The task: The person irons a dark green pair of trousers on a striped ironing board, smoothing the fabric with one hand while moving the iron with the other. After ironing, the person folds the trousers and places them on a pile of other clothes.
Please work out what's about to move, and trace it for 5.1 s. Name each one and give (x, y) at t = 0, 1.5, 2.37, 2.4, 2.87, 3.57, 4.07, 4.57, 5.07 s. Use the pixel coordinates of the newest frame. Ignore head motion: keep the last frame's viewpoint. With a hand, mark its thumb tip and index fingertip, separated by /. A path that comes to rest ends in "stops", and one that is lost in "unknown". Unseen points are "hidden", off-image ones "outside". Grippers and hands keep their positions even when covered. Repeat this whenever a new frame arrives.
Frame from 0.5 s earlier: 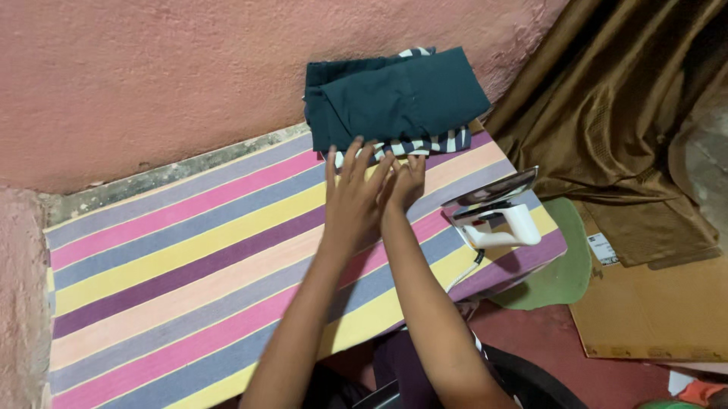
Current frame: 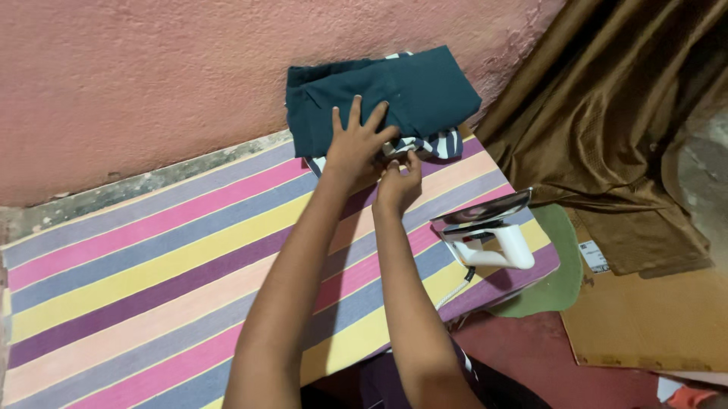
white pinstriped shirt: hidden hidden (366, 157) (366, 157) (393, 154) (344, 128) (328, 143) (315, 156) (286, 222)
left hand: (384, 157)/(392, 132) (360, 125)/(379, 91) (347, 123)/(372, 88) (346, 122)/(371, 87) (338, 117)/(362, 82) (340, 153)/(354, 139) (391, 140)/(432, 124) (371, 149)/(398, 133) (208, 246)/(240, 222)
right hand: (394, 161)/(406, 151) (373, 147)/(375, 139) (387, 144)/(395, 136) (387, 145)/(394, 136) (396, 140)/(397, 136) (383, 144)/(386, 129) (377, 139)/(394, 118) (411, 144)/(404, 126) (346, 180)/(331, 178)

